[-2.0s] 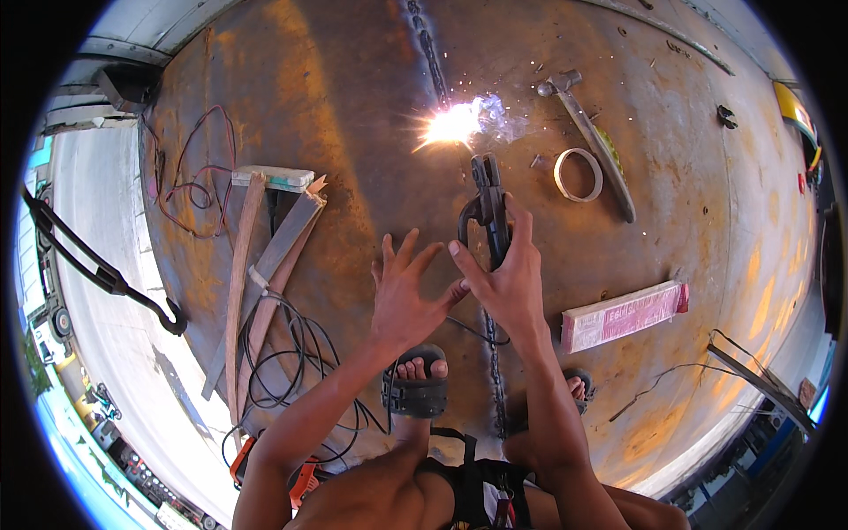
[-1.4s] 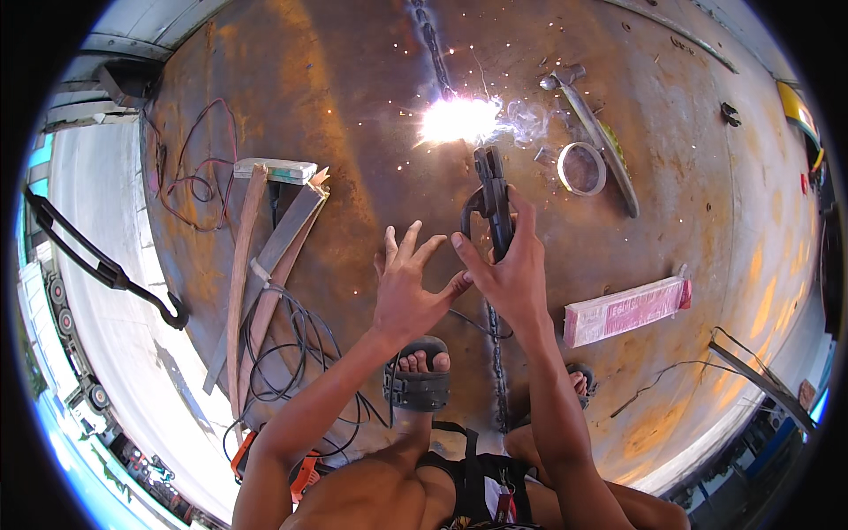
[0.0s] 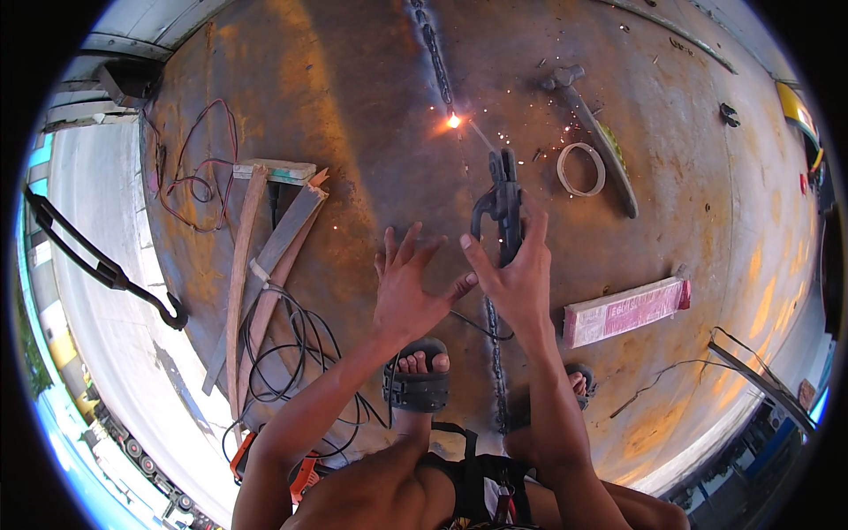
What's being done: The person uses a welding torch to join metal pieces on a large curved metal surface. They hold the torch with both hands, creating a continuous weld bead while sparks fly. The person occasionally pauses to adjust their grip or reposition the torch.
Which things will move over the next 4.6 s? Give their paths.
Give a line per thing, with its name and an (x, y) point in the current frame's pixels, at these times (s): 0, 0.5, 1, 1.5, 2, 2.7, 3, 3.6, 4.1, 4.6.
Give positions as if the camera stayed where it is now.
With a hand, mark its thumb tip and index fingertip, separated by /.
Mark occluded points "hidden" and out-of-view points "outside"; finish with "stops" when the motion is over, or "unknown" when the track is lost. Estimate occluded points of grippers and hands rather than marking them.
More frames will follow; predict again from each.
right hand: (465, 239)/(519, 193) (458, 240)/(509, 194) (456, 237)/(504, 192) (455, 238)/(504, 192) (457, 239)/(506, 192) (455, 241)/(505, 192) (455, 238)/(504, 193) (456, 238)/(503, 193) (454, 239)/(503, 193) (463, 239)/(517, 192)

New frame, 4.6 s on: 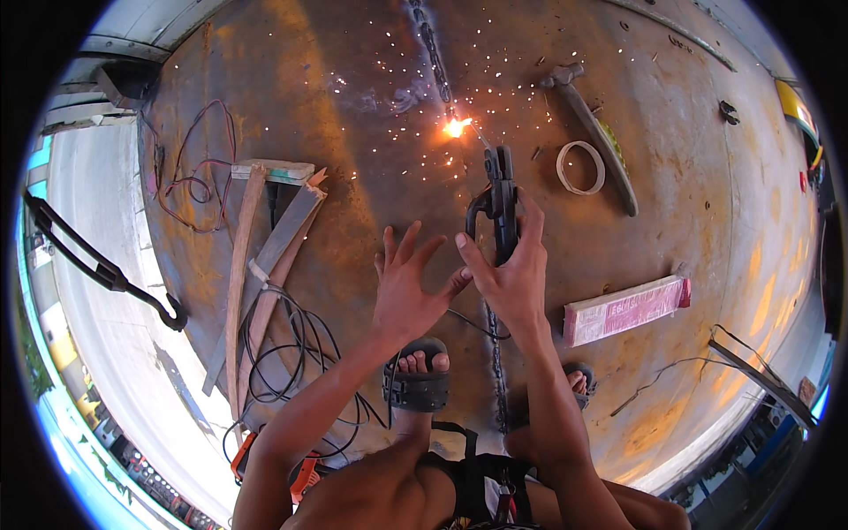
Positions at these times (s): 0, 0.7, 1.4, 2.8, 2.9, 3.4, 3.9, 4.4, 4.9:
black welding electrode holder with rod: (502, 201) (507, 210) (497, 209) (497, 208) (507, 206) (496, 214) (490, 212) stops
right hand: (464, 238)/(519, 190) (473, 245)/(522, 199) (461, 245)/(508, 198) (462, 240)/(510, 194) (465, 242)/(517, 196) (462, 249)/(511, 203) (458, 247)/(505, 200) stops

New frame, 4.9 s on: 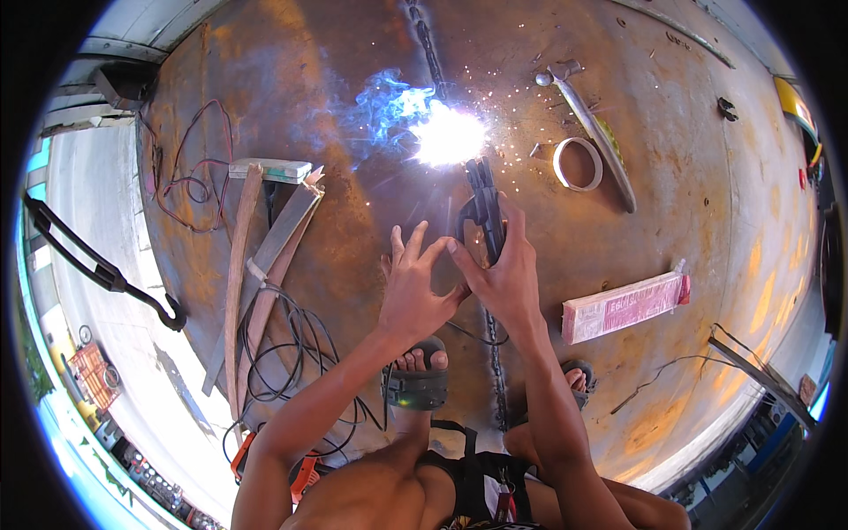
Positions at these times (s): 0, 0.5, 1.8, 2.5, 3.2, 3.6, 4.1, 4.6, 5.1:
black welding electrode holder with rod: (485, 208) (508, 213) (485, 210) stops
right hand: (454, 245)/(501, 196) (470, 245)/(523, 202) (454, 243)/(502, 200) stops

